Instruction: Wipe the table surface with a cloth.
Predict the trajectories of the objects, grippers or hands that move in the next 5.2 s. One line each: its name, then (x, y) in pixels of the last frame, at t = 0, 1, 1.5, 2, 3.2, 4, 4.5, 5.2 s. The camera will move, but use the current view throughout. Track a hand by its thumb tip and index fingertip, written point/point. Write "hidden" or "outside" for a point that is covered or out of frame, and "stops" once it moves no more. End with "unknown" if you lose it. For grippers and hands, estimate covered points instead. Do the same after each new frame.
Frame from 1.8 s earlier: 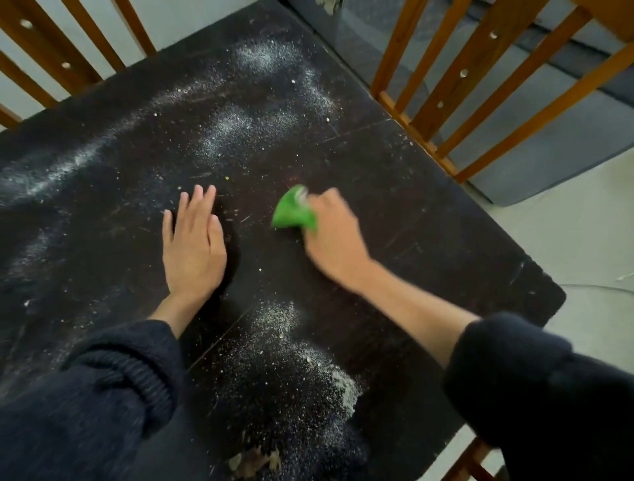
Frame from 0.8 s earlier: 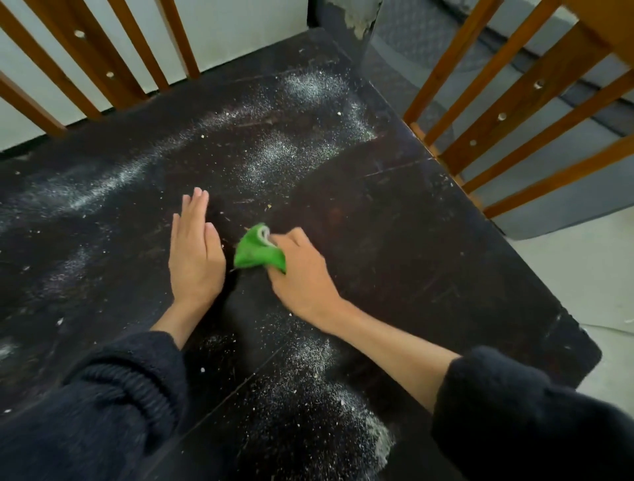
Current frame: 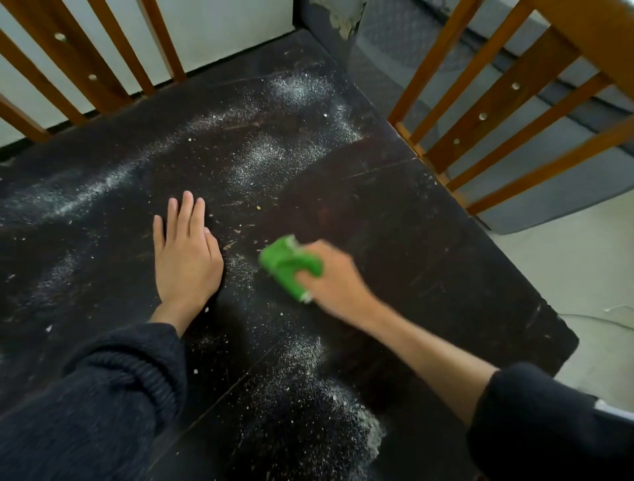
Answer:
green cloth: (288, 265) (237, 220) (385, 100) (207, 216) (299, 70) (235, 102) (238, 46) (202, 101)
left hand: (202, 229)/(195, 199) (187, 230)/(177, 197) (158, 210)/(140, 183) (153, 208)/(137, 183) (151, 185)/(136, 161) (150, 184)/(136, 161) (152, 186)/(135, 159) (81, 202)/(55, 176)
right hand: (291, 271)/(286, 264) (250, 228)/(243, 221) (389, 117)/(403, 105) (221, 221)/(216, 215) (300, 78)/(313, 71) (237, 103)/(235, 101) (255, 67)/(260, 41) (208, 107)/(208, 94)

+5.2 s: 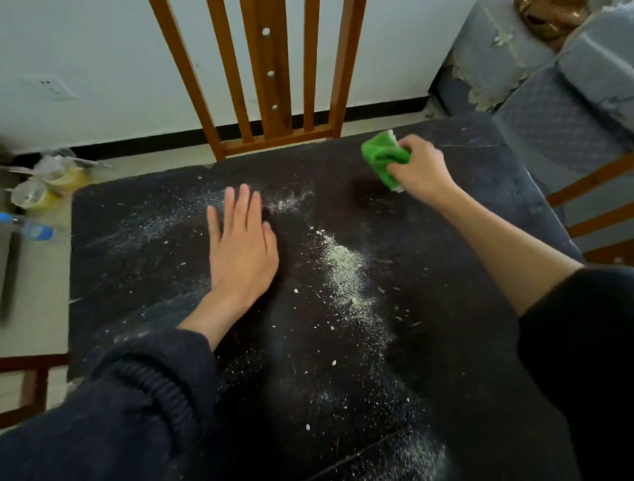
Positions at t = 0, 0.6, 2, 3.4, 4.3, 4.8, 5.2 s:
green cloth: (383, 157) (274, 236) (340, 297) (390, 396) outside outside outside
left hand: (261, 219)/(247, 190) (245, 243)/(233, 214) (244, 243)/(233, 212) (241, 393)/(232, 343) (245, 420)/(236, 366) stops
right hand: (389, 164)/(390, 151) (294, 234)/(271, 224) (355, 313)/(340, 285) (402, 429)/(401, 389) outside outside outside

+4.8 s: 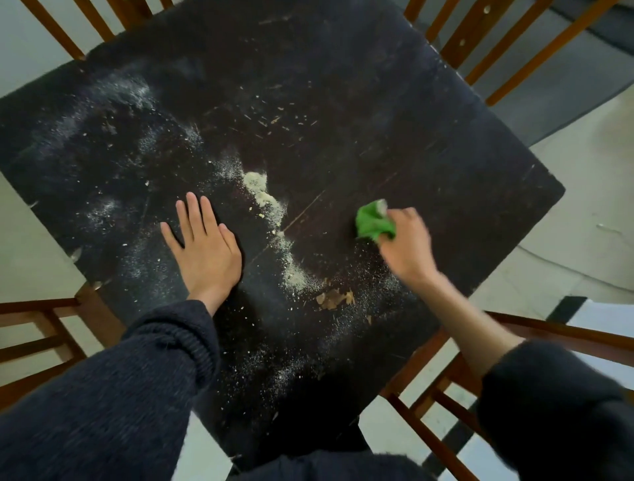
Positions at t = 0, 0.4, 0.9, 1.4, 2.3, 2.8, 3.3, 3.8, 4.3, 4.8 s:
green cloth: (373, 221) (419, 223) (336, 282) (389, 296) (298, 321) (308, 288) (327, 257) (297, 212) (290, 162) (268, 134)
left hand: (220, 227)/(198, 200) (220, 228)/(199, 200) (229, 252)/(210, 222) (230, 267)/(214, 237) (231, 269)/(215, 238) (231, 268)/(216, 239) (229, 264)/(214, 237) (191, 259)/(172, 230) stops
right hand: (384, 234)/(384, 216) (425, 236)/(430, 217) (340, 292)/(340, 282) (383, 309)/(393, 295) (293, 326)/(306, 316) (308, 295)/(321, 288) (328, 271)/(337, 255) (302, 224)/(309, 208) (296, 173)/(301, 163) (274, 143)/(279, 133)

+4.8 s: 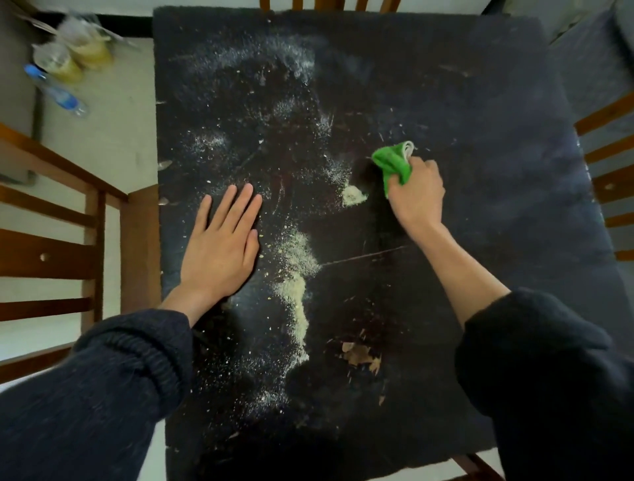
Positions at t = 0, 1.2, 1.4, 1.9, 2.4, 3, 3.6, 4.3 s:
green cloth: (392, 163) (353, 72) (289, 159) (344, 10) (289, 134) (266, 11) (266, 34) (256, 151)
left hand: (254, 228)/(252, 196) (226, 151)/(214, 122) (226, 150)/(216, 124) (226, 150)/(217, 123) (226, 148)/(218, 123) (224, 147)/(217, 122) (223, 148)/(215, 121) (212, 144)/(201, 118)
right hand: (394, 173)/(402, 167) (361, 85)/(365, 76) (304, 168)/(292, 150) (349, 24)/(357, 10) (309, 137)/(287, 121) (281, 25)/(273, 2) (277, 45)/(269, 28) (278, 146)/(248, 136)

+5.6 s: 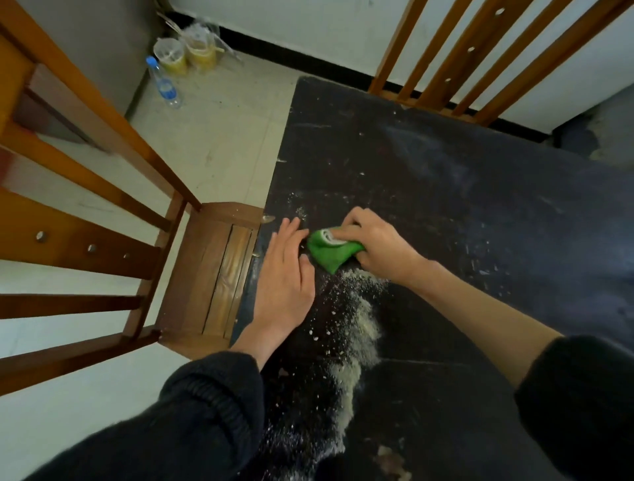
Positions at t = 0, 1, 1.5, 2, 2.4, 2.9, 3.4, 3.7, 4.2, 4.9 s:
green cloth: (331, 250) (378, 322) (395, 261) (368, 295) (319, 336) (379, 213) (309, 154) (287, 282) (366, 160) (309, 238)
left hand: (304, 252)/(308, 228) (307, 244)/(349, 250) (340, 267)/(366, 282) (313, 218)/(357, 234) (294, 196)/(333, 206) (295, 139)/(303, 170) (288, 144)/(289, 119) (288, 144)/(291, 120) (289, 145)/(292, 118) (309, 192)/(317, 164)
right hand: (358, 244)/(330, 230) (374, 325)/(380, 312) (396, 289)/(405, 264) (393, 315)/(379, 285) (349, 339)/(324, 307) (392, 234)/(388, 209) (330, 166)/(320, 139) (313, 269)/(282, 258) (388, 172)/(376, 145) (331, 248)/(318, 224)

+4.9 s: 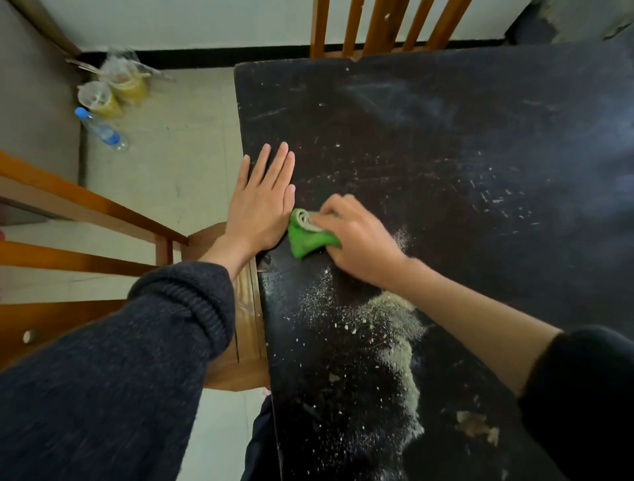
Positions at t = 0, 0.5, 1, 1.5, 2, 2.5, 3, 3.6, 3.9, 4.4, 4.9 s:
green cloth: (308, 233) (287, 284) (350, 335) (386, 283) (385, 252) (398, 327) (397, 378) (404, 446) (453, 466) (334, 461) (309, 394)
left hand: (290, 186)/(287, 153) (291, 185)/(287, 152) (297, 210)/(290, 174) (303, 233)/(293, 198) (303, 234)/(293, 198) (305, 292)/(296, 253) (305, 332)/(295, 291) (308, 355)/(296, 311) (308, 353)/(296, 310) (297, 371)/(293, 325) (282, 375)/(283, 329)
right hand: (335, 235)/(312, 215) (320, 274)/(285, 257) (387, 326)/(345, 313) (411, 294)/(392, 264) (408, 264)/(397, 232) (420, 346)/(407, 310) (422, 396)/(409, 358) (411, 474)/(422, 437) (450, 478)/(450, 460) (351, 478)/(342, 436) (343, 401)/(316, 369)

